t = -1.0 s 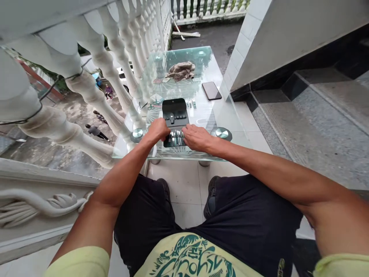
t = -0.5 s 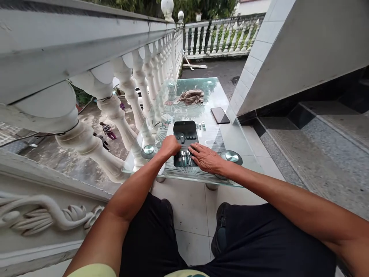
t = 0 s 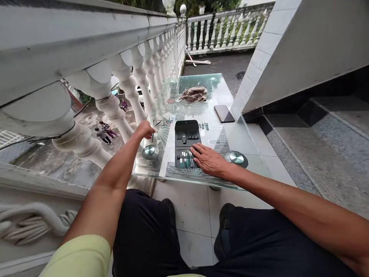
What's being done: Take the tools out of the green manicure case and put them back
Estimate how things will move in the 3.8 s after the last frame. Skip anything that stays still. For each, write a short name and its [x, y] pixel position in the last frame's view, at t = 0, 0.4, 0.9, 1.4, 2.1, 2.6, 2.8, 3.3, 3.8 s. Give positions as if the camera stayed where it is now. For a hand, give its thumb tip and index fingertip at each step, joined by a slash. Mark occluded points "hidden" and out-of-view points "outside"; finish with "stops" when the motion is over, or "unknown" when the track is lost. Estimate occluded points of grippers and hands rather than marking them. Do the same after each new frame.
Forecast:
left hand: [155, 135]/[153, 133] [153, 134]/[149, 131] [180, 150]/[176, 152] [184, 171]/[183, 168] [182, 169]/[182, 169] [181, 166]/[179, 162] [180, 166]/[180, 165] [182, 165]/[178, 167] [181, 164]/[178, 158]

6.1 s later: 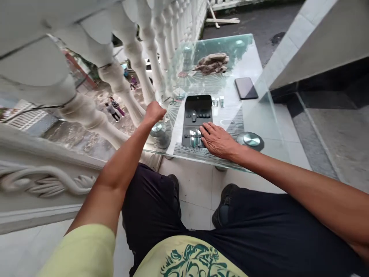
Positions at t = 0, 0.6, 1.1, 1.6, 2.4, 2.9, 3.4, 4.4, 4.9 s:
thin steel manicure tool: [191, 138] [190, 137] hidden hidden [181, 150] [168, 120] [168, 120] hidden hidden
left hand: [164, 115]/[163, 118] [190, 145]/[187, 145] [187, 144]/[188, 143] [187, 145]/[187, 141] [181, 153]/[178, 154] [168, 123]/[166, 122] [169, 121]/[168, 119] [195, 149]/[194, 146] [194, 149]/[195, 147]

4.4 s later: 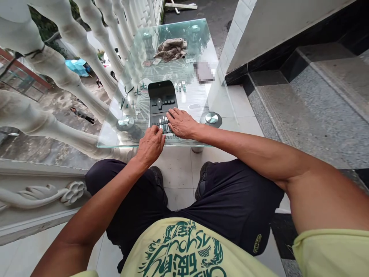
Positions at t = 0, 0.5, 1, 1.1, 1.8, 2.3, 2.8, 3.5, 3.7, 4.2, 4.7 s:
slim steel cuticle tool: [161, 125] [161, 125] [161, 126] [161, 127] [159, 142] [136, 97] [139, 100] [139, 105] stops
slim steel manicure stick: [164, 125] [164, 125] [164, 125] [164, 125] [164, 125] [164, 125] [164, 125] [162, 125] [163, 127] [163, 130] [158, 134]
left hand: [164, 136]/[164, 133] [163, 137]/[164, 134] [167, 136]/[164, 132] [167, 138]/[164, 133] [157, 152]/[164, 144] [138, 102]/[140, 108] [145, 105]/[142, 106] [171, 144]/[167, 131] [170, 148]/[168, 135] [171, 150]/[167, 134] [154, 146]/[161, 139]

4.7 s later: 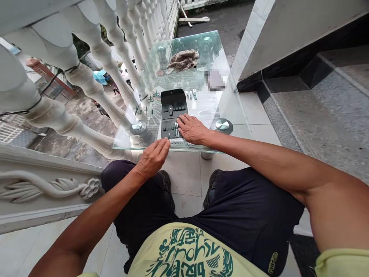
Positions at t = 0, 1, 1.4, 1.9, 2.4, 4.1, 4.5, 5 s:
slim steel manicure stick: [169, 138] [156, 108] stops
left hand: [165, 149]/[171, 142] [157, 112]/[159, 109] [172, 134]/[177, 126] [177, 122]/[171, 123] [178, 123]/[173, 121] [172, 121]/[173, 122] [173, 127]/[172, 124] [187, 150]/[178, 132]

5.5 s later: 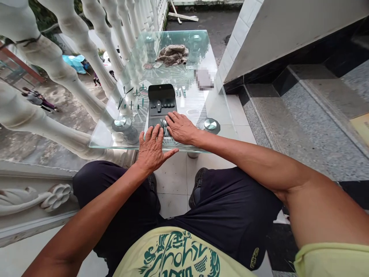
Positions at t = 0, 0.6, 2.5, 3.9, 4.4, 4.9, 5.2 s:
flat steel manicure tool: [163, 127] [162, 127] [145, 103] stops
steel nail file: [165, 128] [165, 128] [165, 128] [167, 137] [143, 121] [138, 118] [148, 107]
left hand: [176, 149]/[165, 129] [177, 154]/[168, 132] [149, 105]/[149, 107] [165, 154]/[172, 146] [139, 130]/[146, 122] [139, 125]/[142, 120] [145, 115]/[152, 114]
right hand: [167, 127]/[165, 117] [167, 128]/[165, 117] [166, 129]/[165, 118] [166, 128]/[164, 118] [166, 128]/[165, 118] [170, 131]/[168, 121] [179, 137]/[176, 126]

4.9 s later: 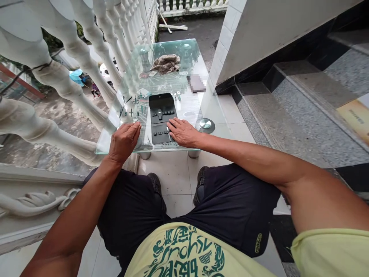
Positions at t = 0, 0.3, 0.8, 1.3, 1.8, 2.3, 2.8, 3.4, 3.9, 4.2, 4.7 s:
steel nail file: [140, 123] [148, 113] [149, 109] [149, 109] [149, 109] [149, 109] [149, 109] [149, 109] hidden hidden hidden
shiny steel tweezers: [168, 132] [168, 132] [168, 132] [178, 133] [179, 133] [179, 134] [180, 144] [140, 109] [152, 108] [150, 109] hidden
left hand: [141, 129]/[144, 124] [145, 120]/[151, 118] [149, 114]/[152, 113] [184, 157]/[184, 141] [181, 154]/[182, 143] [184, 155]/[183, 141] [179, 158]/[186, 154] [140, 111]/[143, 110] [153, 113]/[156, 113] [153, 115]/[152, 113] [166, 130]/[168, 117]
right hand: [170, 133]/[167, 124] [178, 138]/[175, 128] [178, 138]/[175, 128] [187, 133]/[176, 127] [184, 135]/[176, 128] [184, 134]/[176, 128] [185, 135]/[175, 127] [185, 136]/[175, 128] [184, 135]/[175, 128] [185, 135]/[175, 127] [188, 131]/[176, 126]

